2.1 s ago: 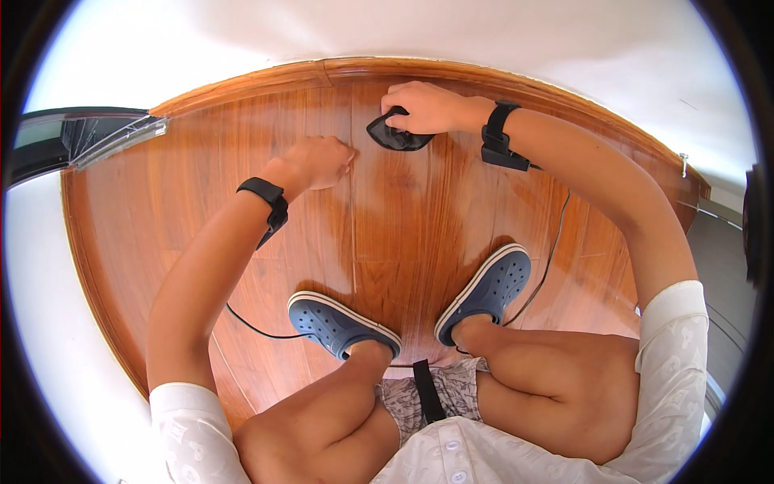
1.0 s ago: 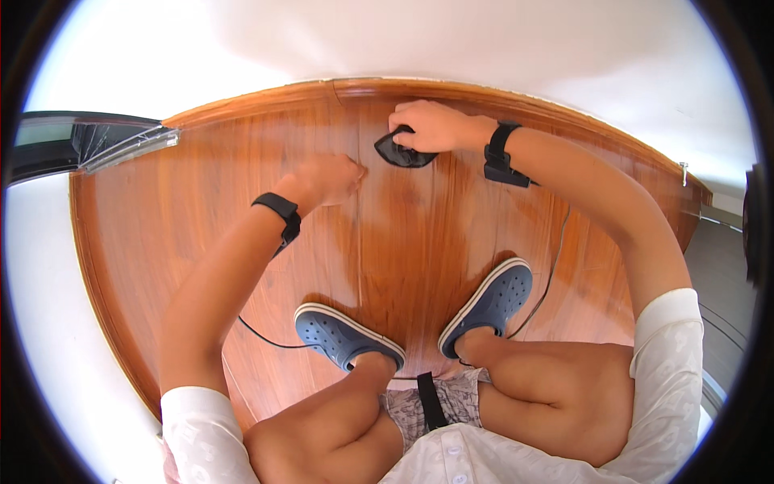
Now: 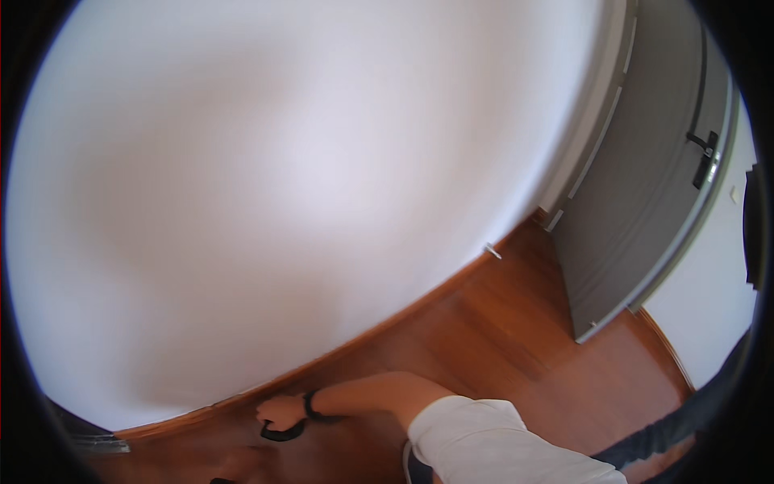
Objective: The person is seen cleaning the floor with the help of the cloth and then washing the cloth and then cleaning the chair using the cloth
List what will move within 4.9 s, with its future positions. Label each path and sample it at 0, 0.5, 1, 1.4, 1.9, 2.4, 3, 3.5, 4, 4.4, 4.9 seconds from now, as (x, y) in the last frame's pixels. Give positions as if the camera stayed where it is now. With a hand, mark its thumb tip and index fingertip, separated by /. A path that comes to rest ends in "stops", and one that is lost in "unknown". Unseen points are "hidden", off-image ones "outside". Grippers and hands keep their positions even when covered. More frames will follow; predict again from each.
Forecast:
purple and black cleaning cloth: (282, 431) (285, 431) (282, 437) (270, 440) (259, 431) (251, 432) (261, 440) (255, 440) (253, 435) (255, 439) (263, 442)
left hand: (269, 458)/(269, 454) (273, 458)/(275, 456) (288, 449)/(277, 448) (266, 446)/(259, 437) (247, 435)/(244, 427) (238, 432)/(240, 435) (247, 446)/(236, 433) (256, 454)/(250, 447) (243, 467)/(240, 464) (223, 446)/(223, 446) (227, 449)/(225, 448)
right hand: (272, 428)/(269, 423) (278, 429)/(273, 422) (270, 427)/(273, 423) (262, 426)/(262, 416) (265, 426)/(261, 410) (265, 423)/(264, 414) (267, 425)/(269, 420) (274, 426)/(265, 420) (288, 415)/(278, 415) (275, 412)/(278, 415) (277, 417)/(271, 410)

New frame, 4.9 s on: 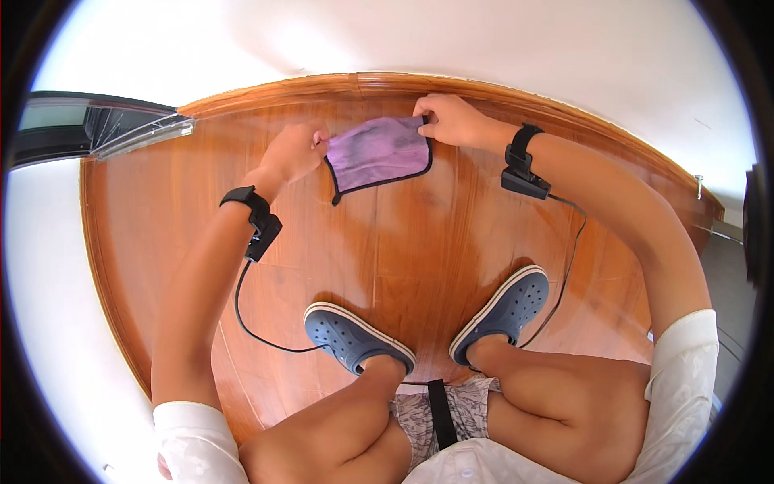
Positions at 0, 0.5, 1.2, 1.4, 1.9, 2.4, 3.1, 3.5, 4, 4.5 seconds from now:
purple and black cleaning cloth: (379, 152) (380, 162) (370, 142) (363, 166) (380, 149) (382, 149) (389, 171) (385, 166) (393, 178) (395, 145)
left hand: (324, 145)/(321, 142) (321, 186)/(324, 183) (325, 159)/(330, 144) (337, 152)/(342, 135) (357, 140)/(367, 135) (361, 127)/(370, 142) (382, 169)/(384, 167) (371, 162)/(374, 157) (372, 171)/(364, 172) (367, 150)/(364, 146)
right hand: (421, 131)/(417, 120) (441, 161)/(441, 156) (400, 141)/(396, 134) (365, 168)/(363, 161) (383, 148)/(379, 140) (391, 145)/(390, 134) (397, 172)/(399, 156) (393, 169)/(396, 153) (389, 182)/(402, 173) (398, 143)/(394, 132)

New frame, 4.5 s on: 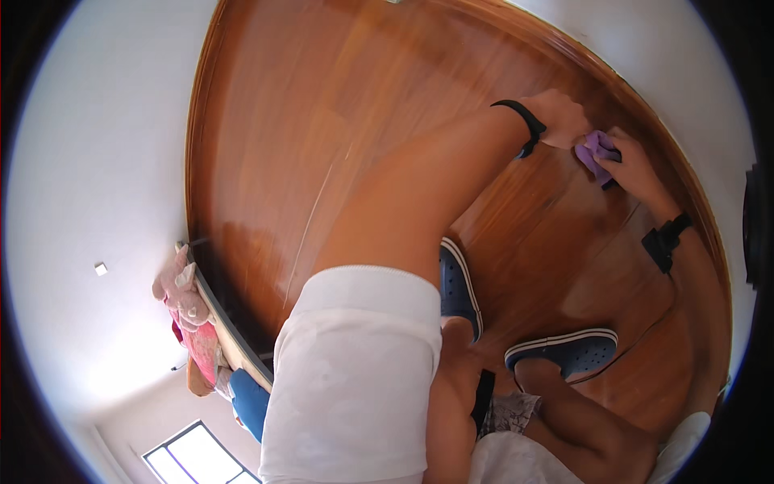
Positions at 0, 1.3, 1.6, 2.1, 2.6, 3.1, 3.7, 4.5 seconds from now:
purple and black cleaning cloth: (597, 156) (555, 68) (564, 122) (600, 171) (609, 190) (510, 85) (599, 154) (540, 176)
left hand: (579, 143)/(573, 137) (522, 87)/(511, 87) (514, 105)/(502, 106) (569, 149)/(545, 143) (546, 169)/(526, 160) (499, 171)/(497, 156) (467, 150)/(474, 118) (480, 226)/(483, 195)
right hand: (602, 157)/(602, 144) (586, 84)/(566, 54) (585, 144)/(565, 117) (624, 196)/(602, 168) (619, 208)/(605, 188) (515, 97)/(506, 75) (593, 166)/(595, 140) (566, 184)/(535, 187)

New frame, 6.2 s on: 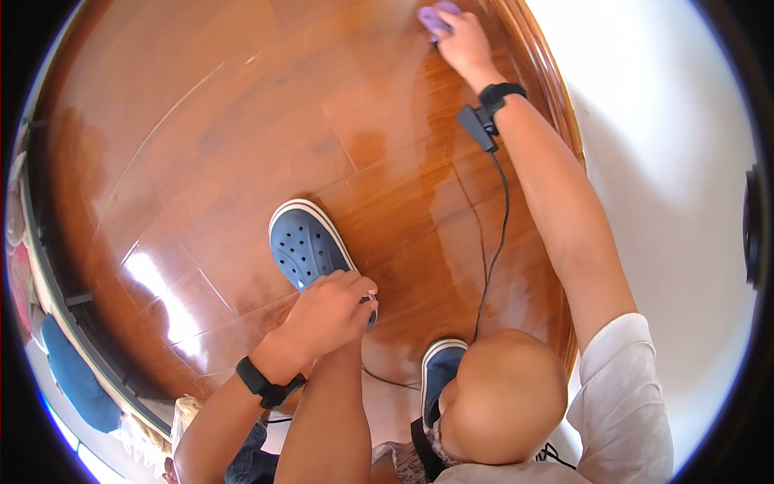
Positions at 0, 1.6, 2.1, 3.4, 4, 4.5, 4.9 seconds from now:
purple and black cleaning cloth: (438, 19) (391, 61) (494, 277) (429, 215) (535, 284) (506, 210) (521, 350)
left hand: (371, 305)/(372, 292) (364, 309)/(366, 299) (357, 313)/(361, 306) (327, 306)/(331, 299) (318, 301)/(322, 296) (319, 299)/(323, 293) (281, 303)/(287, 298)
right hand: (436, 41)/(424, 25) (398, 64)/(374, 51) (504, 285)/(488, 281) (434, 241)/(431, 222) (526, 287)/(534, 287) (497, 232)/(508, 211) (517, 346)/(518, 351)

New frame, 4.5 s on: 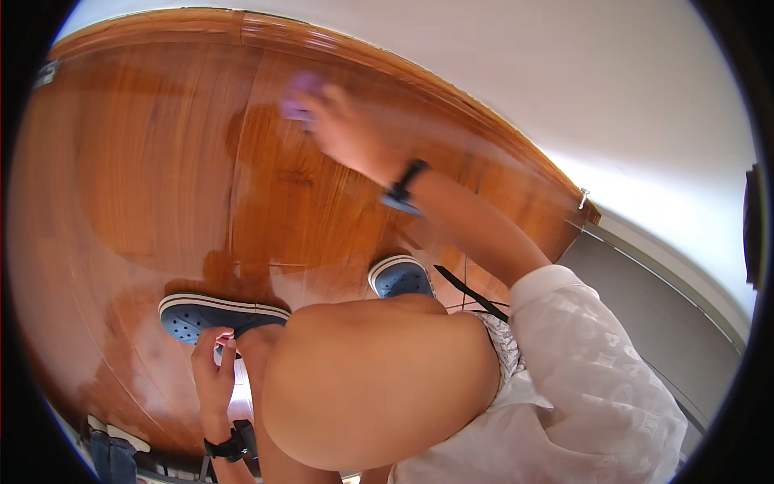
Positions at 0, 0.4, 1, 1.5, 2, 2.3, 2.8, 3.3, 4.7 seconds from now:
purple and black cleaning cloth: (301, 99) (499, 176) (231, 63) (324, 275) (315, 257) (473, 253) (477, 274) (252, 289) (531, 184)
left hand: (230, 341)/(229, 334) (222, 361)/(223, 353) (295, 466)/(291, 463) (200, 418)/(200, 417) (155, 362)/(149, 350) (163, 339)/(148, 317) (151, 362)/(143, 343) (132, 345)/(132, 337) (155, 411)/(154, 404)
right hand: (319, 124)/(301, 100) (491, 176)/(497, 178) (244, 84)/(232, 65) (341, 278)/(323, 277) (336, 272)/(321, 262) (467, 260)/(478, 250) (475, 275)/(482, 274) (255, 309)/(250, 301) (529, 183)/(533, 184)

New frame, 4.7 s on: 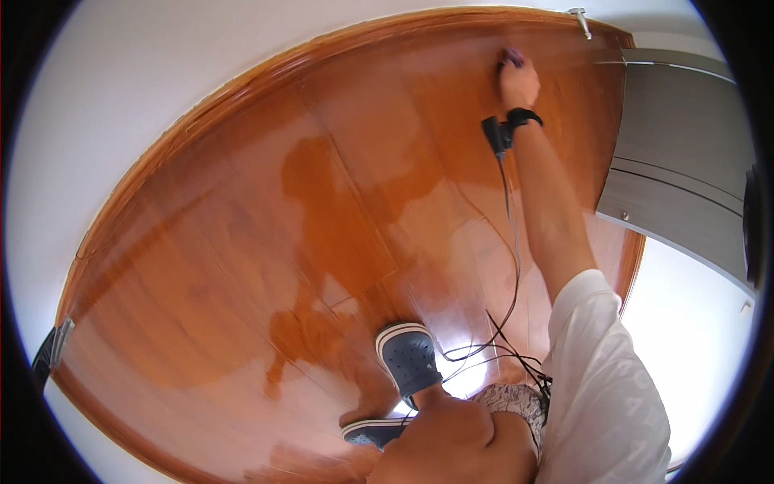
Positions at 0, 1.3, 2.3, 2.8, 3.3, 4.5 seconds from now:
purple and black cleaning cloth: (512, 59) (533, 207) (172, 365) (205, 394) (291, 377) hidden
left hand: (270, 467)/(270, 462) (262, 463)/(257, 457) (252, 419)/(263, 415) (254, 417)/(264, 413) (323, 444)/(328, 442) outside
right hand: (507, 60)/(515, 57) (526, 207)/(538, 206) (177, 366)/(165, 362) (215, 397)/(202, 393) (293, 378)/(288, 371) unknown

